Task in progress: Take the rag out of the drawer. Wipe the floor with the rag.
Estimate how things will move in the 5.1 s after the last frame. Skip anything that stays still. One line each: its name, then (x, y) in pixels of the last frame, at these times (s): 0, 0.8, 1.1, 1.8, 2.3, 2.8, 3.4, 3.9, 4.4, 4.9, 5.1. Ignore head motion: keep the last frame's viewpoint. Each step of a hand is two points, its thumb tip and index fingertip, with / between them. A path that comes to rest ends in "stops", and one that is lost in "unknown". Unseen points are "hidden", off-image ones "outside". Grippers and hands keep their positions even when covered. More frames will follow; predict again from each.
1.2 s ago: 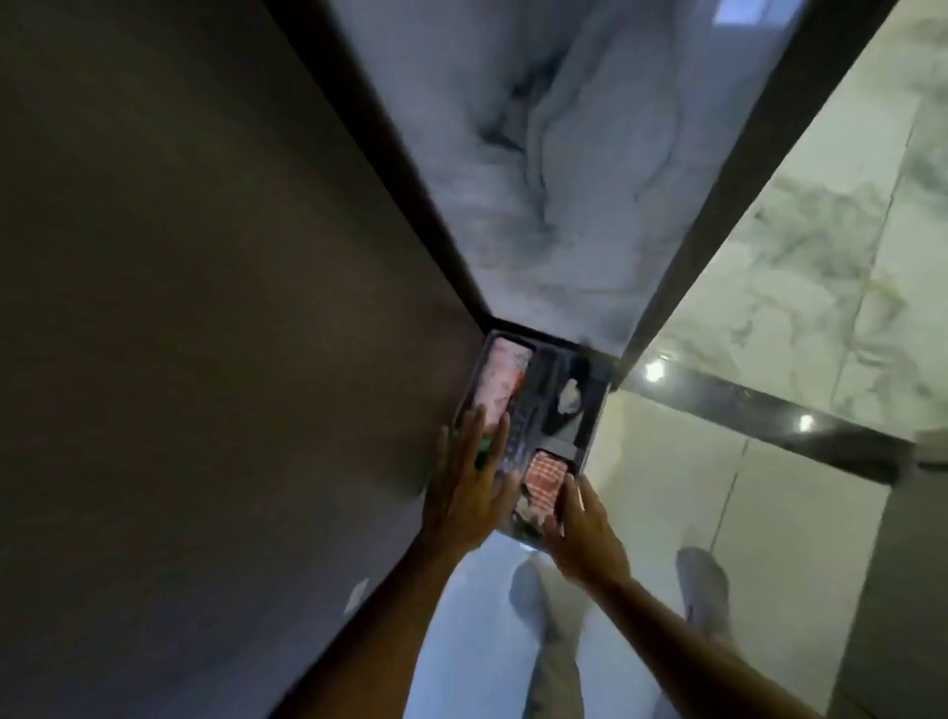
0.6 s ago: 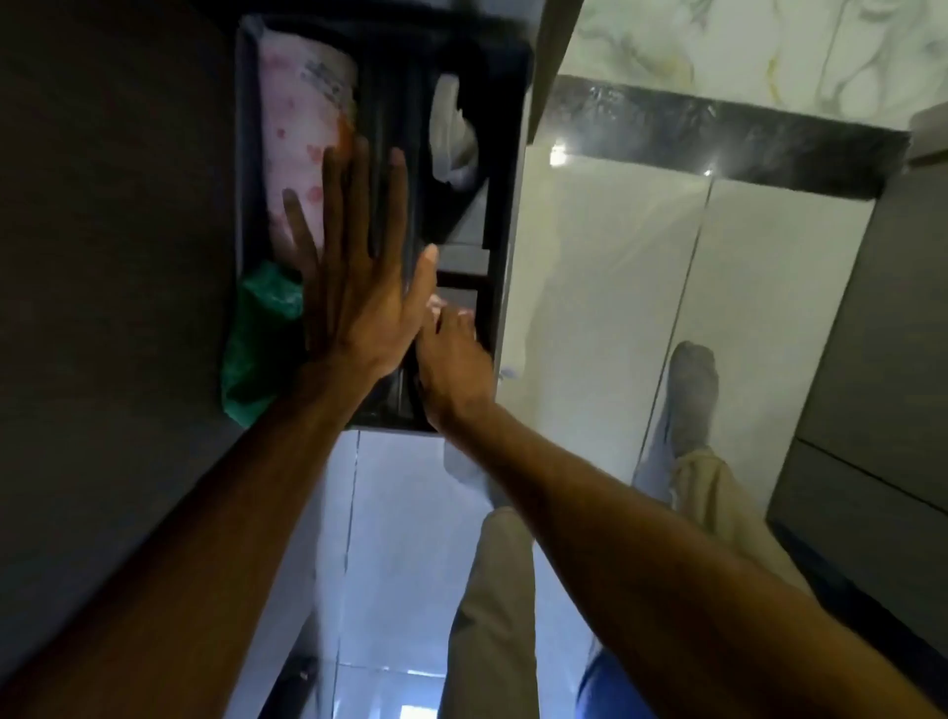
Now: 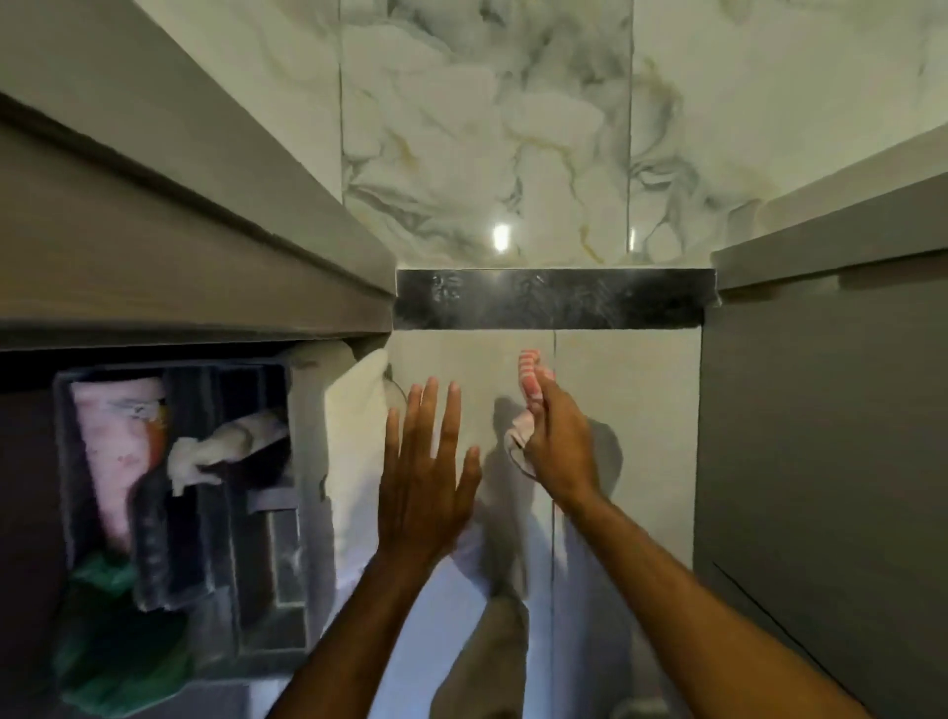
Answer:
red and white checkered rag: (529, 393) (435, 294) (496, 278) (423, 304) (480, 309) (536, 297) (628, 338) (642, 339) (654, 325) (625, 319) (638, 325)
left hand: (473, 437)/(446, 387) (445, 363)/(426, 339) (444, 365)/(422, 341) (443, 371)/(412, 355) (450, 372)/(422, 351) (506, 365)/(491, 335) (531, 357)/(522, 321) (533, 356)/(524, 320) (531, 355)/(526, 320) (519, 353)/(511, 319) (494, 355)/(478, 326)
right hand: (526, 395)/(529, 365) (430, 322)/(423, 290) (474, 295)/(484, 261) (418, 333)/(410, 302) (472, 339)/(470, 306) (520, 320)/(528, 287) (607, 349)/(630, 324) (619, 349)/(646, 329) (629, 334)/(665, 315) (610, 334)/(634, 309) (612, 318)/(650, 306)

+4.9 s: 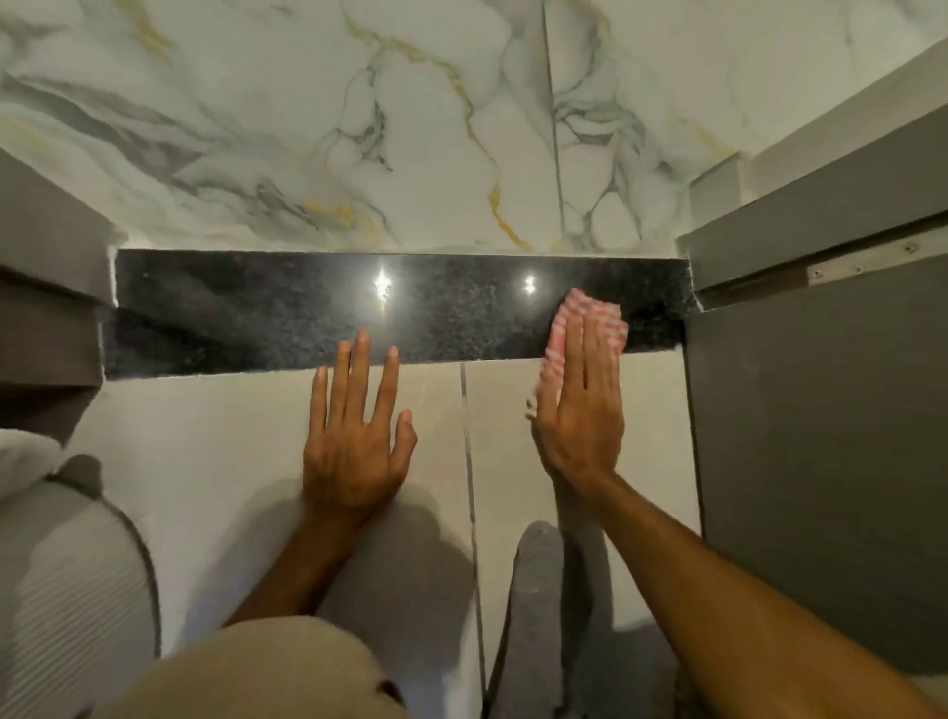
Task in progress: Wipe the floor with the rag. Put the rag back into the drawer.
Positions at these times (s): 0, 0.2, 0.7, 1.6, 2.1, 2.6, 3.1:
red and white checkered rag: (584, 332) (605, 341) (413, 313) (188, 367) (179, 393) (274, 376) hidden
left hand: (397, 407)/(377, 343) (346, 416)/(308, 359) (231, 452)/(168, 402) (207, 456)/(141, 420) (192, 458)/(120, 432) (211, 454)/(166, 408) unknown
right hand: (559, 361)/(596, 314) (559, 332)/(619, 308) (372, 351)/(405, 287) (208, 425)/(162, 365) (198, 464)/(152, 402) (273, 431)/(253, 371) unknown

